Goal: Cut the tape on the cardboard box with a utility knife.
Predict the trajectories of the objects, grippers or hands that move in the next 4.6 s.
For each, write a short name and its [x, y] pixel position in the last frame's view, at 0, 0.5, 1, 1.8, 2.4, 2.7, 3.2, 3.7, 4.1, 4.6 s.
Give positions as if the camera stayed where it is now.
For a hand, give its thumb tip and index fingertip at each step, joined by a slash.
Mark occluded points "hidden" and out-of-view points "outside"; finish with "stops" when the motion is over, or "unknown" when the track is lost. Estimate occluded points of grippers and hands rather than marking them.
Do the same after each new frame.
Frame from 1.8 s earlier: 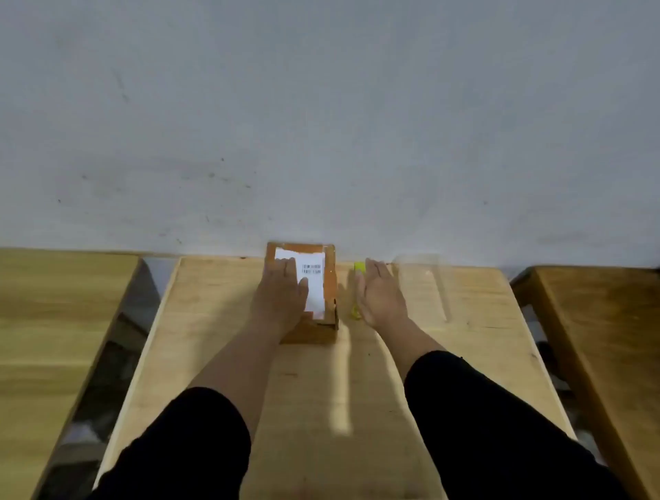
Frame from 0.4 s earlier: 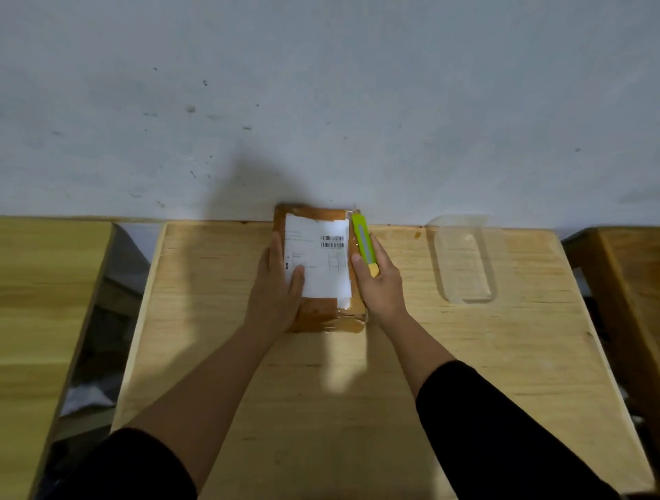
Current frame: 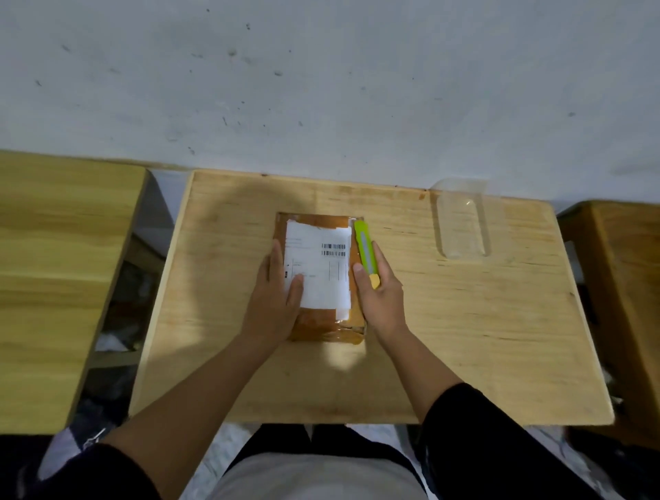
cardboard box with white label: [320, 276] [327, 321] [328, 320] [326, 323] [332, 316] [330, 316] [330, 317] [328, 319] [323, 323] [323, 325]
yellow-green utility knife: [366, 250] [378, 302] [371, 301] [373, 281] [339, 244] [338, 242] [374, 246] [399, 273] [400, 327] [393, 321]
left hand: [298, 272]/[273, 236] [305, 318]/[281, 281] [303, 316]/[277, 280] [301, 313]/[277, 278] [306, 298]/[276, 266] [301, 297]/[275, 265] [305, 297]/[275, 266] [300, 299]/[275, 266] [296, 310]/[275, 274] [296, 312]/[275, 275]
right hand: [357, 263]/[374, 240] [374, 319]/[381, 285] [376, 325]/[371, 285] [379, 289]/[375, 262] [352, 242]/[330, 233] [349, 242]/[326, 235] [385, 243]/[361, 239] [408, 281]/[395, 261] [408, 338]/[405, 314] [399, 330]/[397, 307]

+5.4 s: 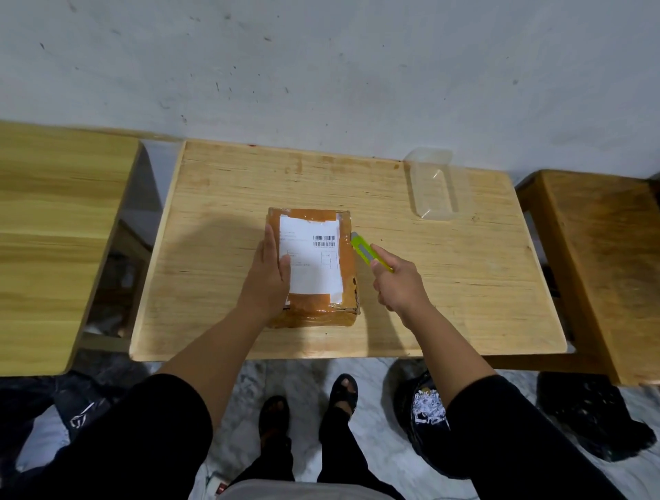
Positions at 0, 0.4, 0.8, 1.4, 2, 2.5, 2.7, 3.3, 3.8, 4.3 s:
yellow-green utility knife: [370, 254] [374, 270] [375, 299] [326, 322] [312, 313] [335, 310] [363, 314] [358, 291] [358, 295] [358, 306]
right hand: [374, 258]/[371, 241] [381, 272]/[373, 255] [381, 300]/[373, 280] [348, 315]/[329, 294] [334, 305]/[308, 290] [354, 299]/[326, 290] [385, 306]/[356, 294] [355, 291]/[355, 273] [359, 306]/[360, 271] [355, 321]/[370, 285]

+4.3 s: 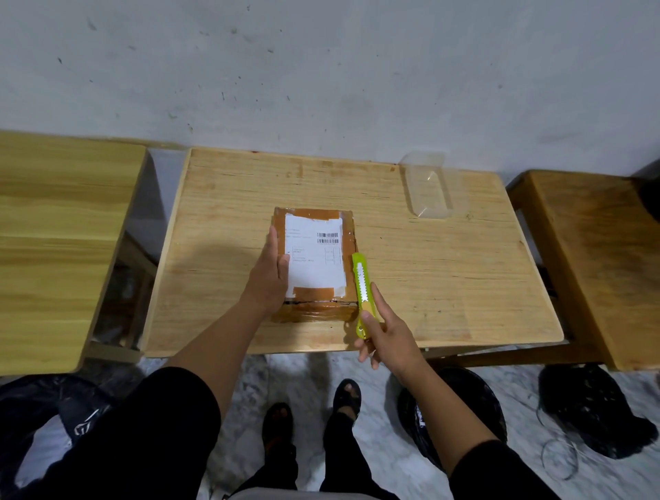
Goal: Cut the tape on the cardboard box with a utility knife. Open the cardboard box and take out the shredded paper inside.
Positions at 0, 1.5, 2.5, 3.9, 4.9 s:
cardboard box with white label: [315, 263] [316, 262] [320, 248] [326, 250] [326, 250]
yellow-green utility knife: [363, 292] [378, 183] stops
left hand: [287, 252]/[273, 225] [291, 251]/[276, 223] [294, 247]/[281, 230] [307, 272]/[283, 222] [312, 270]/[313, 223]
right hand: [360, 311]/[372, 277] [370, 193]/[373, 188] [361, 268]/[374, 248] [336, 253]/[346, 213] [328, 282]/[327, 226]

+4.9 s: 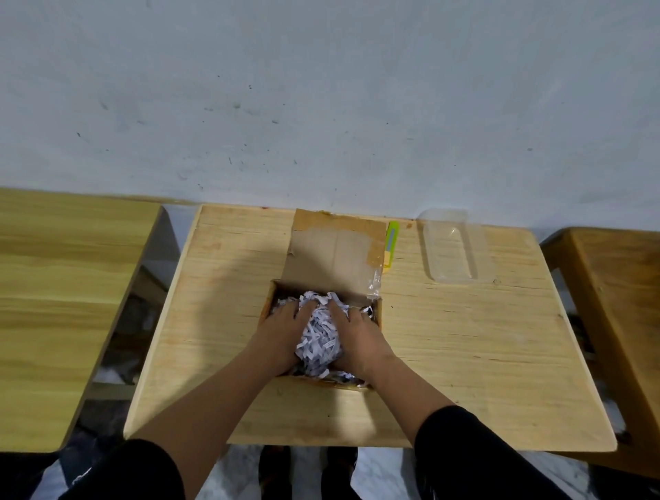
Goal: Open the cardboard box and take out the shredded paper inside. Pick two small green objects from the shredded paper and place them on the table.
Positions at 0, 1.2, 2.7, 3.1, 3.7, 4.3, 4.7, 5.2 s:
bunch of white shredded paper: [320, 336] [329, 324] [502, 369] [545, 380] [522, 376] [526, 374] [549, 377] [557, 385]
small green stapler: hidden hidden hidden hidden [551, 368] [551, 368] [551, 368] [534, 361]
left hand: [311, 344]/[315, 293] [322, 335]/[322, 272] [471, 377]/[471, 322] [514, 385]/[485, 328] [433, 346]/[437, 331] [445, 350]/[435, 346] [476, 346]/[470, 341] [477, 346]/[475, 339]
right hand: [327, 362]/[330, 296] [338, 346]/[337, 273] [474, 387]/[465, 328] [502, 372]/[489, 323] [517, 343]/[517, 340] [513, 340]/[500, 336] [504, 354]/[479, 335] [506, 351]/[487, 342]

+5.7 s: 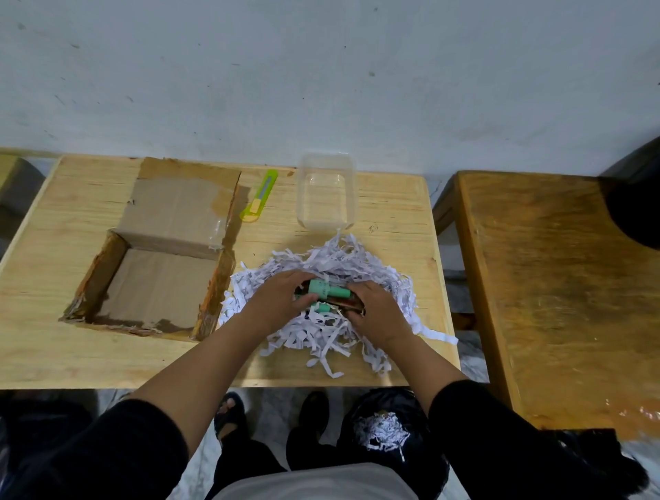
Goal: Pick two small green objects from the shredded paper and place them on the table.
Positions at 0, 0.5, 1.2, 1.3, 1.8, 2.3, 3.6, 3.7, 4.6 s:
small green stapler: [331, 293] [331, 284] [371, 238] [376, 238] [383, 206] [378, 204] stops
small green stapler: [322, 307] [322, 307] [322, 307] [322, 307] [322, 307] [327, 270] [302, 298] [304, 298] [410, 219]
left hand: [316, 292]/[316, 273] [314, 294]/[308, 270] [301, 297]/[296, 277] [294, 303]/[290, 283] [308, 281]/[306, 258] [313, 290]/[315, 281] [289, 307]/[286, 282] stops
right hand: [347, 310]/[348, 284] [343, 298]/[347, 274] [375, 260]/[394, 245] [376, 256]/[394, 243] [385, 216]/[401, 210] [379, 218]/[381, 211] [317, 308]/[327, 284] [321, 309]/[330, 283] [407, 241]/[430, 235]

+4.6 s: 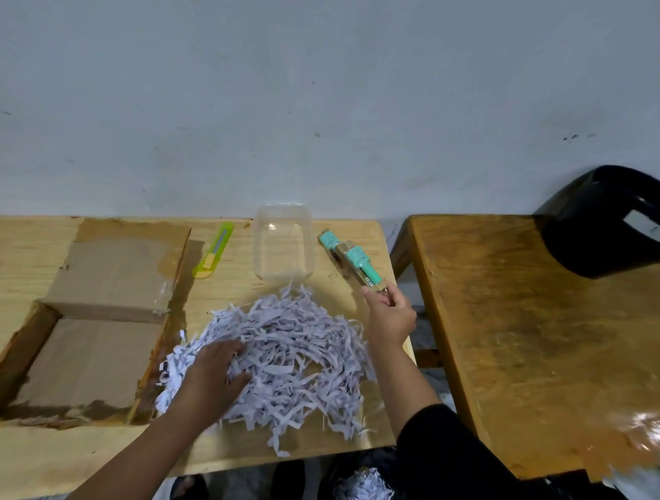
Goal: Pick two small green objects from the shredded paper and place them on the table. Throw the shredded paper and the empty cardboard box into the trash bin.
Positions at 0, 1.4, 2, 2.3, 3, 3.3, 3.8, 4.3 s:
bunch of white shredded paper: [278, 363] [279, 364] [272, 363] [286, 364] outside outside outside outside
small green stapler: [364, 268] [361, 255] stops
left hand: [249, 372]/[243, 344] [263, 409]/[265, 320] [264, 372]/[273, 336] [280, 373]/[293, 336] outside outside outside outside
right hand: [365, 289]/[387, 281] [291, 409]/[300, 319] [292, 383]/[279, 334] [307, 394]/[302, 335] outside outside outside outside

